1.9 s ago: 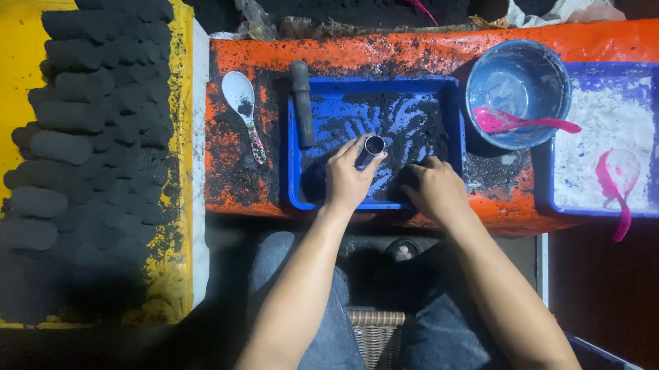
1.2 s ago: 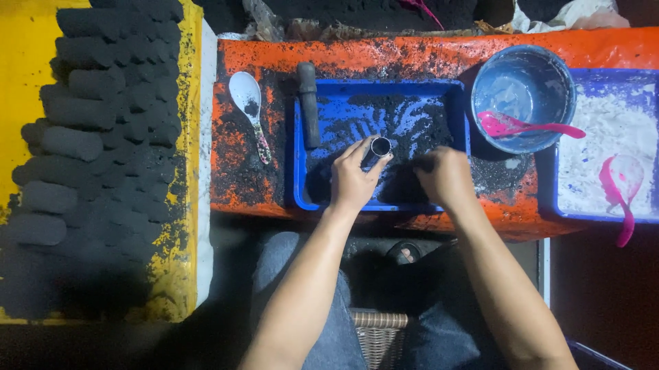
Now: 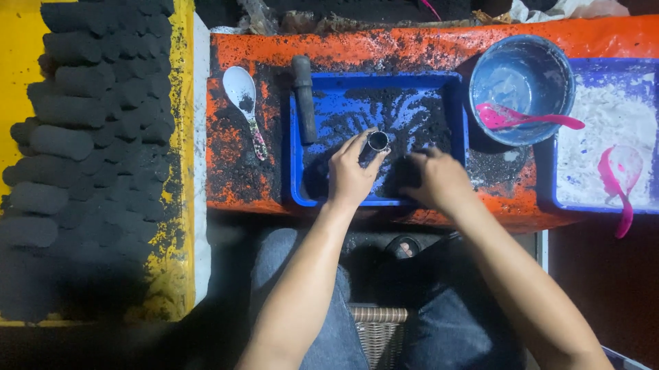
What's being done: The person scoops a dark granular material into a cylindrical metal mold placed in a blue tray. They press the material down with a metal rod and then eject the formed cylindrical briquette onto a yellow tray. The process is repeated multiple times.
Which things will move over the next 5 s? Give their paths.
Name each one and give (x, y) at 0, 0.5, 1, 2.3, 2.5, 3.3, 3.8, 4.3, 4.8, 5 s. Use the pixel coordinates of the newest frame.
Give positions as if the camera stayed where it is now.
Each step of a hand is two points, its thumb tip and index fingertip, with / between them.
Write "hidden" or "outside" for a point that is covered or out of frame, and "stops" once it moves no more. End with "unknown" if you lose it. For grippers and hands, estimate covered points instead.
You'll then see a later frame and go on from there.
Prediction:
left hand: (386, 151)/(375, 130) (390, 151)/(377, 123) (353, 136)/(361, 132) (377, 145)/(360, 127) (376, 143)/(360, 127) (383, 153)/(371, 131) (382, 148)/(374, 132) (384, 152)/(375, 129) stops
right hand: (409, 192)/(409, 162) (412, 179)/(408, 180) (393, 132)/(388, 123) (421, 188)/(425, 186) (422, 187)/(423, 188) (393, 130)/(397, 116) (377, 140)/(375, 132) (396, 183)/(395, 155) (411, 169)/(406, 167) (408, 146)/(408, 142)

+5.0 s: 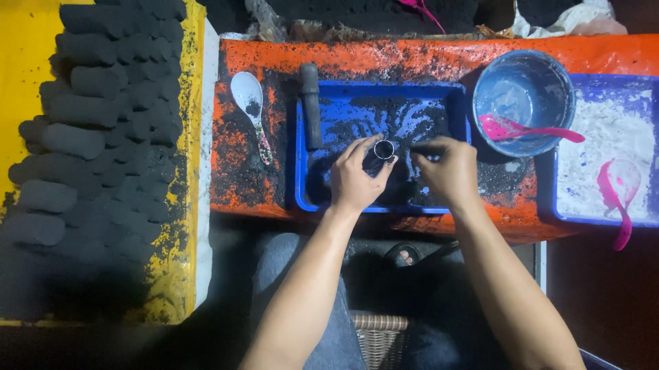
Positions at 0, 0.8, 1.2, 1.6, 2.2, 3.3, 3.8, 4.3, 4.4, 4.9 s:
left hand: (392, 160)/(380, 138) (378, 167)/(378, 171) (386, 167)/(376, 136) (386, 167)/(375, 134) (387, 167)/(375, 134) (384, 164)/(376, 140) (327, 94)/(304, 83) (328, 97)/(306, 87) (344, 148)/(338, 120) (378, 165)/(377, 146)
right hand: (411, 155)/(412, 151) (427, 160)/(429, 153) (397, 158)/(410, 131) (399, 177)/(398, 173) (422, 176)/(428, 161) (384, 152)/(379, 138) (417, 158)/(417, 148) (419, 162)/(414, 134) (407, 172)/(399, 149) (395, 174)/(377, 160)

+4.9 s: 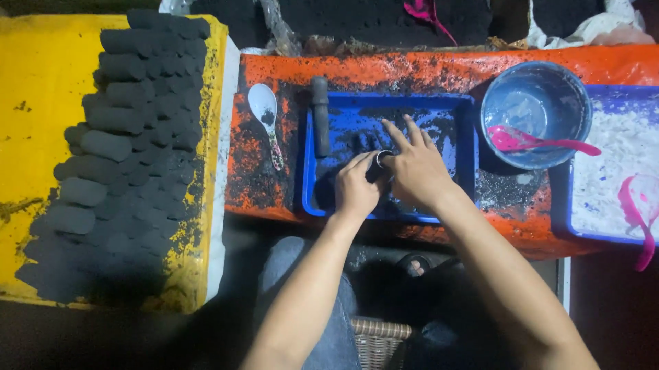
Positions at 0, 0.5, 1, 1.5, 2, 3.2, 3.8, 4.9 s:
dark metal plunger rod: (320, 116) (320, 116) (320, 116) (320, 116) (320, 116) (404, 114) (405, 140) (395, 146)
left hand: (384, 171)/(383, 153) (388, 171)/(380, 154) (397, 169)/(383, 148) (396, 171)/(384, 152) (396, 169)/(381, 151) (396, 173)/(382, 158) (397, 168)/(384, 152) (395, 161)/(386, 149)
right hand: (401, 180)/(384, 166) (401, 168)/(384, 161) (418, 188)/(411, 181) (418, 159)/(413, 149) (404, 146)/(393, 130) (419, 99)/(435, 80) (411, 139)/(430, 112) (389, 155)/(397, 122)

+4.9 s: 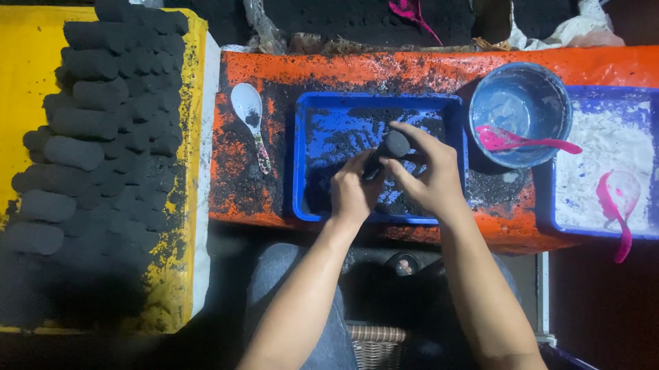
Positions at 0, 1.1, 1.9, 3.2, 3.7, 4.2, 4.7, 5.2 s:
right hand: (385, 158)/(392, 125) (383, 150)/(381, 132) (390, 136)/(382, 132) (400, 140)/(368, 141) (395, 143)/(369, 143) (384, 134)/(374, 127) (375, 143)/(387, 124) (397, 135)/(373, 137)

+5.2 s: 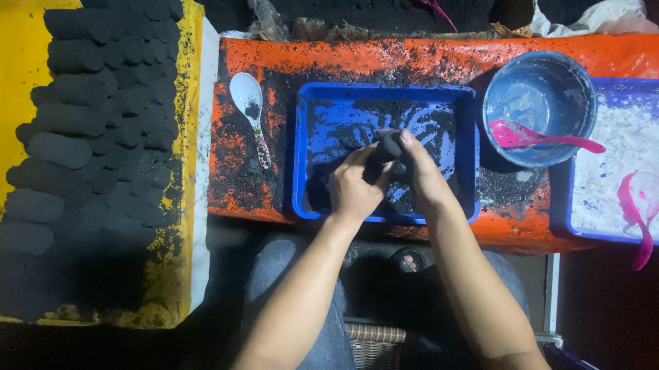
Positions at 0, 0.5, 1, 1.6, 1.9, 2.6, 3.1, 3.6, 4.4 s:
left hand: (391, 165)/(381, 151) (373, 145)/(392, 154) (406, 133)/(404, 139) (391, 137)/(405, 154) (398, 137)/(398, 147) (395, 140)/(394, 143) (391, 141)/(396, 147) (375, 139)/(383, 142) (386, 162)/(382, 148)
right hand: (403, 132)/(378, 132) (410, 133)/(372, 134) (402, 134)/(368, 139) (395, 139)/(370, 141) (396, 139)/(371, 143) (397, 141)/(372, 149) (394, 147)/(376, 141) (389, 139)/(382, 123) (379, 153)/(388, 128)

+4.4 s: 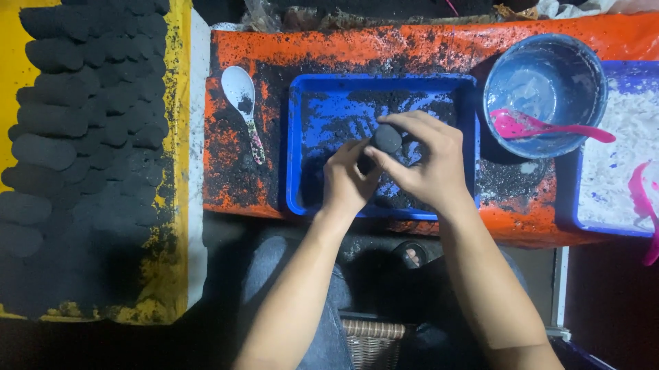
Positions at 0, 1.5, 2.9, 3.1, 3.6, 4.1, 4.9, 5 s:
cylindrical metal mold: (368, 162) (366, 160) (371, 169) (372, 171) (369, 142) (356, 147) (358, 151) (360, 152)
dark metal plunger rod: (383, 142) (381, 140) (389, 143) (392, 153) (393, 185) (376, 195) stops
left hand: (380, 155)/(376, 141) (375, 146)/(376, 141) (363, 140)/(383, 159) (371, 136)/(380, 152) (382, 136)/(364, 143) (360, 120)/(367, 134) (351, 131)/(362, 142) (352, 132)/(364, 143)
right hand: (368, 148)/(377, 122) (368, 146)/(375, 119) (380, 158)/(381, 134) (381, 165)/(382, 137) (386, 201)/(400, 182) (363, 205)/(380, 199) (366, 202)/(378, 205) (368, 199)/(378, 203)

